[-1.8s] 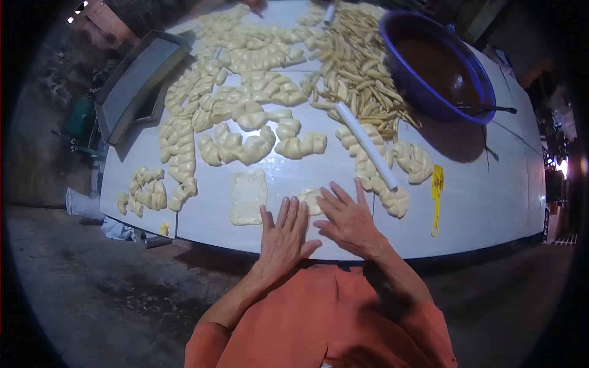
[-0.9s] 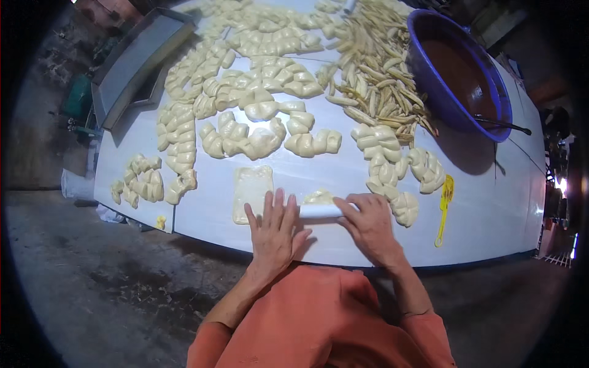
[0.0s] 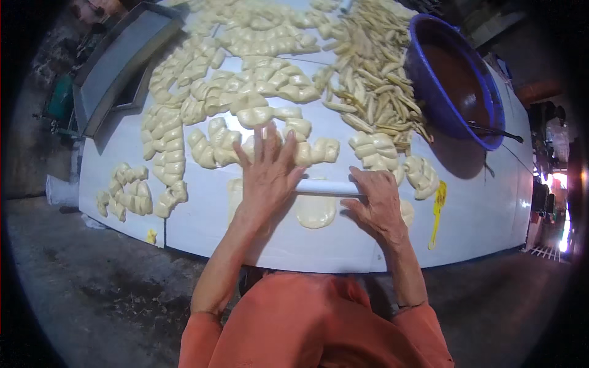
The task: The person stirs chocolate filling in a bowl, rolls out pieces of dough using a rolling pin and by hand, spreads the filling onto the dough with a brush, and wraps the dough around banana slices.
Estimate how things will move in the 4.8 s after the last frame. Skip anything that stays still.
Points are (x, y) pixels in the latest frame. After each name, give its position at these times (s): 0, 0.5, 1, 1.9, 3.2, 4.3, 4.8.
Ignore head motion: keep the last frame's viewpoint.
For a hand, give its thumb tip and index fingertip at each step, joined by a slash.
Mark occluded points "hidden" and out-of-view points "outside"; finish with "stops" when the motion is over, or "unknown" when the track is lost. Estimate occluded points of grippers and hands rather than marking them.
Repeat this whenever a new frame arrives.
white rolling pin: (324, 188) (328, 194) (319, 222) (318, 184) (367, 181) stops
larger dough sheet: (316, 204) (316, 204) (316, 204) (316, 204) (321, 209) (473, 175) (473, 175)
smaller dough sheet: (237, 200) (237, 200) (237, 200) (237, 200) (237, 200) (253, 207) (250, 207)
left hand: (301, 165)/(289, 131) (301, 178)/(293, 143) (307, 225)/(294, 190) (299, 152)/(282, 121) (316, 221)/(305, 184) (260, 214)/(240, 176) (249, 231)/(233, 197)
right hand: (342, 204)/(352, 175) (371, 191)/(375, 172) (333, 231)/(335, 205) (332, 139)/(345, 114) (318, 224)/(328, 186) (261, 222)/(265, 180) (291, 230)/(295, 199)

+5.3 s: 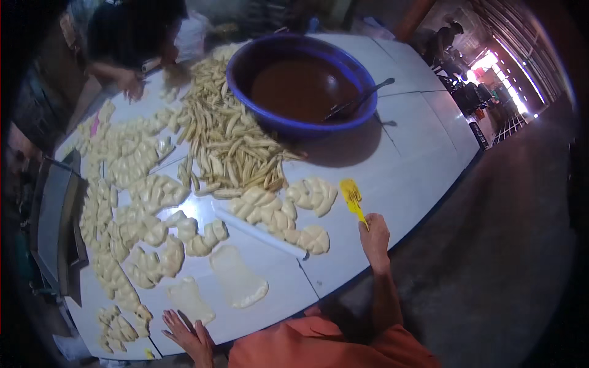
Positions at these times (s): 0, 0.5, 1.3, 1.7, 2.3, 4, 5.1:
yellow plastic spatula: (355, 203) (372, 151) (299, 108) (294, 119) (307, 116) (259, 279) (313, 138)
left hand: (197, 321)/(169, 310) (242, 254)/(232, 238) (190, 325)/(170, 325) (190, 325)/(166, 327) (192, 320)/(167, 324) (206, 316)/(177, 312) (200, 322)/(176, 319)
right hand: (362, 221)/(369, 214) (378, 165)/(378, 160) (309, 107)/(305, 105) (302, 117)/(301, 114) (311, 118)/(318, 124) (280, 271)/(285, 266) (323, 146)/(323, 155)

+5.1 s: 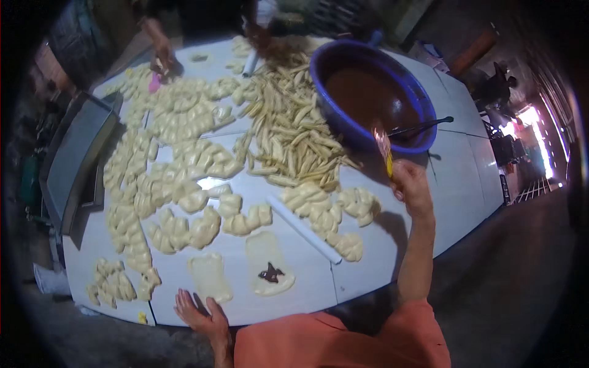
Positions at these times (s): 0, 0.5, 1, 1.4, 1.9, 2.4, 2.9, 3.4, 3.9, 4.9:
yellow plastic spatula: (387, 155) (374, 127) (390, 128) (348, 160) (200, 295) (201, 302) (213, 295) (393, 168) (409, 160) (356, 186)
left hand: (209, 298)/(184, 289) (206, 299)/(182, 289) (206, 298)/(183, 289) (209, 298)/(186, 290) (220, 297)/(197, 287) (247, 302)/(224, 280) (240, 309)/(220, 287) (231, 306)/(219, 292) (223, 306)/(218, 294) (218, 309)/(205, 294)
right hand: (390, 164)/(385, 172) (382, 133)/(383, 131) (392, 134)/(394, 137) (367, 157)/(369, 159) (250, 278)/(250, 271) (252, 284)/(257, 282) (260, 284)/(265, 281) (394, 174)/(395, 168) (414, 170)/(411, 163) (362, 193)/(362, 187)

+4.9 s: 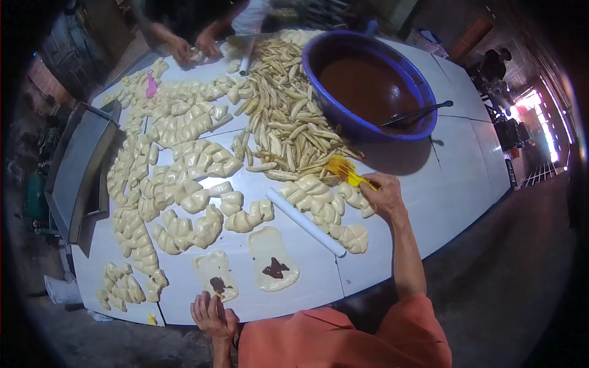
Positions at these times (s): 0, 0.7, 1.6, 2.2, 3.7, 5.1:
yellow plastic spatula: (353, 178) (349, 190) stops
banana slice: hidden hidden hidden (319, 167) (290, 242) (279, 273)
left hand: (226, 308)/(212, 294) (227, 309)/(215, 295) (227, 311)/(217, 297) (229, 309)/(218, 296) (230, 306)/(217, 293) (263, 280)/(259, 275)
right hand: (363, 184)/(362, 178) (349, 153)/(350, 143) (314, 165)/(308, 152) (319, 160)/(320, 151) (303, 243)/(298, 235) (298, 271)/(300, 268)

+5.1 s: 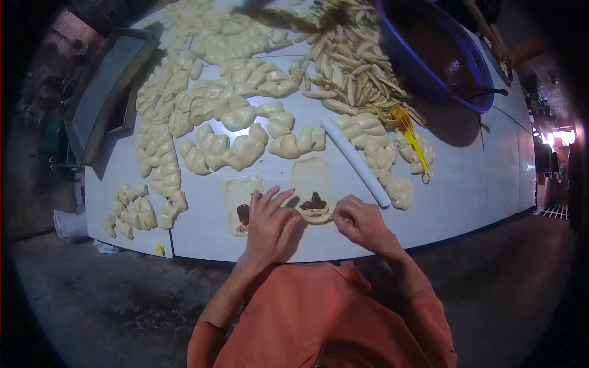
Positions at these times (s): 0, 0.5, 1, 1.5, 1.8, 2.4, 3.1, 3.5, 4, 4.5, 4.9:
larger dough sheet: (313, 190) (313, 186) (312, 185) (313, 180) (315, 179) (314, 182) (312, 178) (310, 175) (311, 169) (309, 164) (308, 158)
left hand: (297, 218)/(294, 212) (299, 218)/(303, 204) (304, 215)/(302, 206) (300, 207)/(301, 196) (306, 187)/(306, 167) (294, 153)/(294, 146) (298, 200)/(298, 191) (294, 184)/(294, 176) (295, 183)/(298, 174) (292, 167)/(295, 159) (297, 163)/(298, 151)
right hand: (336, 215)/(338, 212) (330, 215)/(327, 203) (327, 210)/(328, 202) (331, 204)/(329, 194) (320, 190)/(322, 164) (317, 144)/(314, 132) (329, 200)/(326, 189) (326, 189)/(326, 175) (329, 180)/(324, 166) (324, 170)/(322, 156) (319, 164)/(318, 150)

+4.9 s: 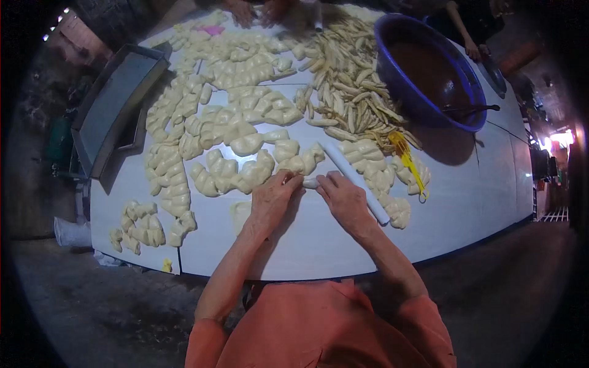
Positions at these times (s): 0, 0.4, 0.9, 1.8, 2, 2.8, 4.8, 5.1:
larger dough sheet: (310, 183) (325, 218) (323, 231) stops
banana slice: hidden hidden (325, 113) (290, 197) (277, 215) (259, 237) hidden hidden
left hand: (300, 188)/(300, 177) (305, 223)/(308, 218) (283, 240)/(279, 229) (278, 215)/(271, 194) (274, 225)/(269, 210) (259, 243)/(257, 234) (238, 228)/(237, 222) (255, 238)/(246, 207)
right hand: (320, 188)/(319, 175) (337, 220)/(337, 213) (330, 120)/(332, 110) (305, 201)/(296, 189) (284, 218)/(278, 207) (326, 169)/(324, 162) (278, 217)/(280, 212) (267, 230)/(263, 201)

